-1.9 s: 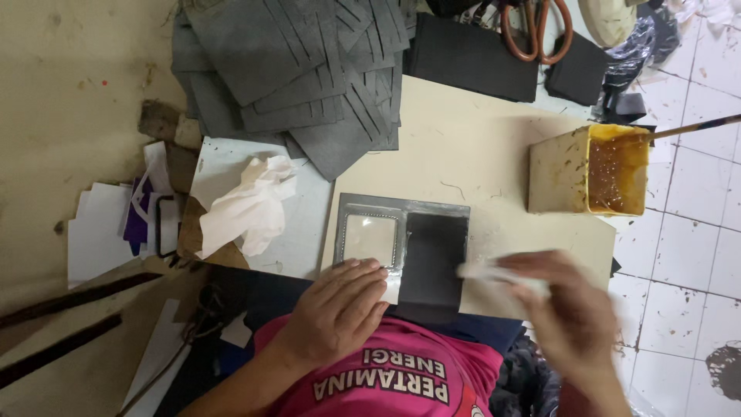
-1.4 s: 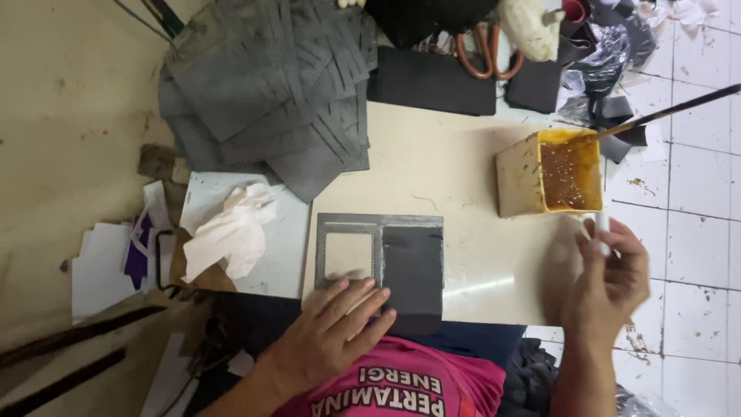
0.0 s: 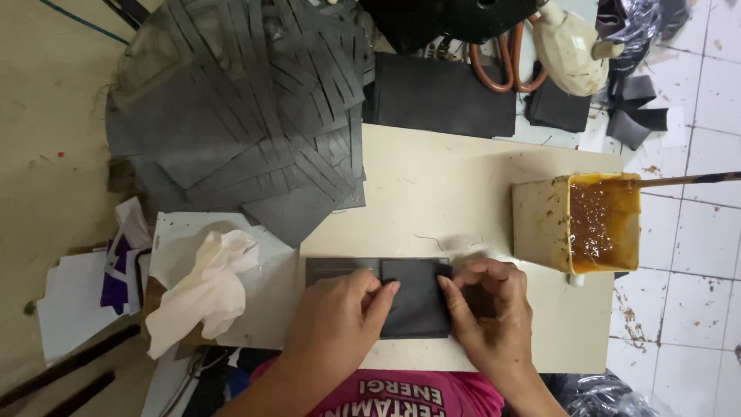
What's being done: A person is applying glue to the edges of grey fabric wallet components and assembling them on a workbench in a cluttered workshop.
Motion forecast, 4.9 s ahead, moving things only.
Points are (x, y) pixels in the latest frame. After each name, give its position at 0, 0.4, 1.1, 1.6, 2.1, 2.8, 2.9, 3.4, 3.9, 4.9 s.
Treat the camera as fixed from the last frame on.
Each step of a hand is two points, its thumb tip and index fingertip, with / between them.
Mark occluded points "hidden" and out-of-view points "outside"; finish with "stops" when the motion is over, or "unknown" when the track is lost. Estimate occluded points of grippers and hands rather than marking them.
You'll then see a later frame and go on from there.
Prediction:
left hand: (397, 294)/(370, 314) (395, 293)/(370, 316) (394, 293)/(369, 313) (412, 326)/(390, 275) (391, 312)/(393, 274) (353, 282)/(387, 268) (354, 282)/(386, 273) (434, 347)/(427, 278) outside (356, 3)/outside
right hand: (447, 292)/(473, 276) (444, 288)/(470, 275) (445, 287)/(479, 270) (449, 288)/(468, 268) (419, 262)/(451, 208) (376, 282)/(396, 223) (367, 289)/(390, 233) (436, 284)/(469, 226) (324, 335)/(335, 254) (509, 381)/(494, 294)

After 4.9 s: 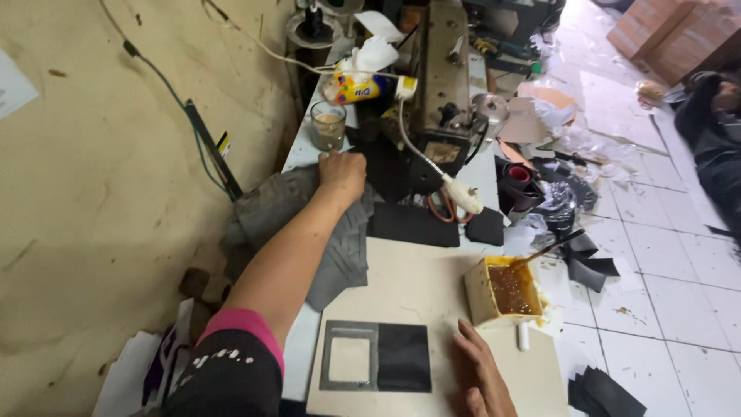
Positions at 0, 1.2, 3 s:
right hand: (474, 401)/(458, 344) (468, 366)/(456, 345) (463, 374)/(457, 355)

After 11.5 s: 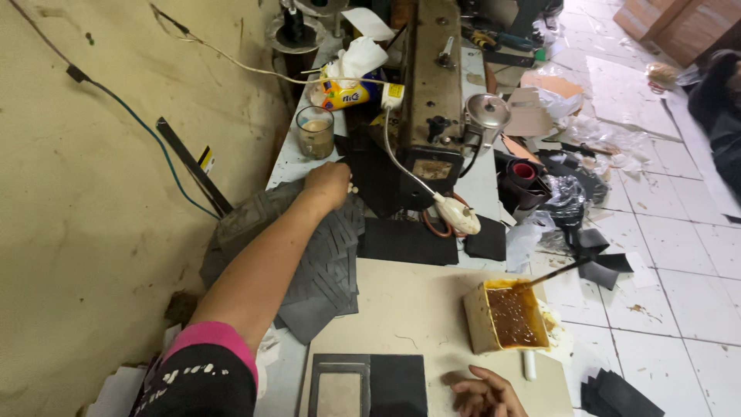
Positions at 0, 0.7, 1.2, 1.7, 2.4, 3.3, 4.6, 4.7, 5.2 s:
white glue applicator stick: (529, 365) (529, 365) (529, 365) (533, 365) (578, 348) (520, 310) (554, 334) (506, 364) (433, 353)

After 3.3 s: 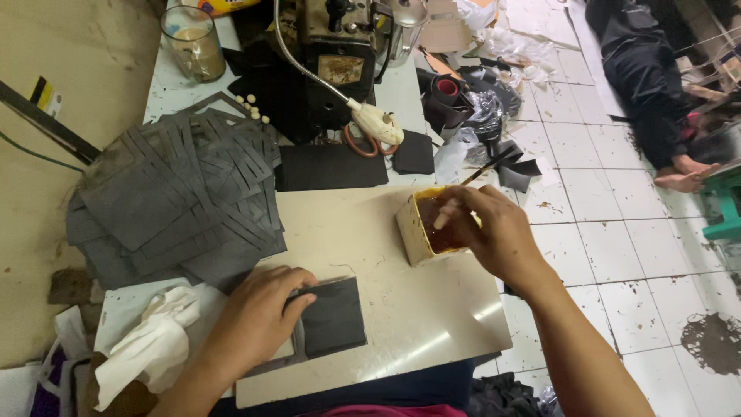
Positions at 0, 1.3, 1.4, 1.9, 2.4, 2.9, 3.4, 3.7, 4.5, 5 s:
grey wallet panel with clear window and black lining: (301, 323) (307, 333) (308, 333) (308, 334) (308, 332) (307, 332) (317, 322) (323, 323) stops
white glue applicator stick: (446, 215) (478, 230) (436, 268) (368, 274) (370, 289) (374, 332) (411, 303) (369, 260) (358, 282) (358, 305)
left hand: (312, 304)/(315, 296) (328, 326)/(322, 304) (327, 324)/(322, 301) (325, 324)/(324, 296) (325, 322)/(324, 295) (324, 323)/(323, 294) (306, 306)/(303, 307) (310, 310)/(283, 279) (317, 312)/(283, 266) (317, 311)/(282, 264)
right hand: (450, 212)/(440, 210) (495, 220)/(486, 210) (445, 260)/(437, 246) (376, 270)/(370, 260) (375, 285)/(368, 275) (378, 332)/(372, 325) (423, 301)/(416, 291) (382, 258)/(375, 248) (362, 279)/(357, 271) (361, 309)/(356, 303)

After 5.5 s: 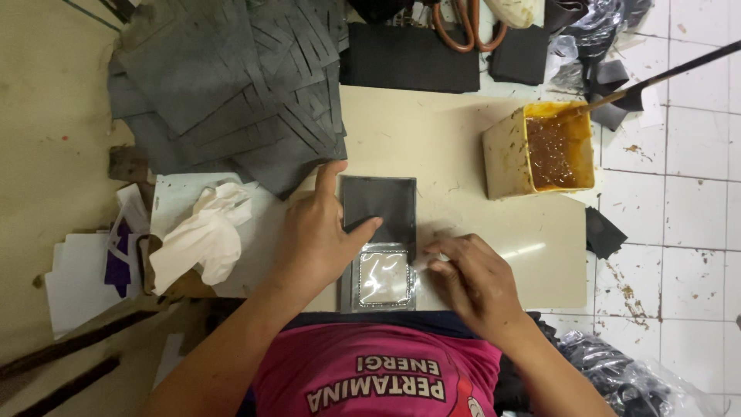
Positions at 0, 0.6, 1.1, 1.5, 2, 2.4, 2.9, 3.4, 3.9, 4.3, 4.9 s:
grey wallet panel with clear window and black lining: (379, 244) (378, 243) (383, 241) (370, 229) (363, 253) stops
white glue applicator stick: (430, 261) (433, 277) (445, 312) (611, 164) (581, 152) (593, 155) (604, 266) (449, 210) (444, 237) (442, 281) (445, 275)
left hand: (377, 232)/(342, 172) (378, 232)/(343, 171) (376, 228)/(339, 163) (348, 243)/(327, 214) (320, 276)/(288, 238) (393, 262)/(382, 225) (396, 262)/(379, 230) (389, 261)/(384, 220) (390, 261)/(385, 219) (390, 260)/(382, 227) (399, 263)/(384, 227)
right hand: (434, 267)/(426, 257) (427, 283)/(424, 276) (464, 323)/(451, 321) (635, 166)/(628, 159) (594, 148)/(585, 138) (605, 151)/(599, 144) (623, 262)/(593, 250) (459, 210)/(453, 199) (452, 236)/(446, 225) (443, 287)/(441, 275) (454, 286)/(447, 270)

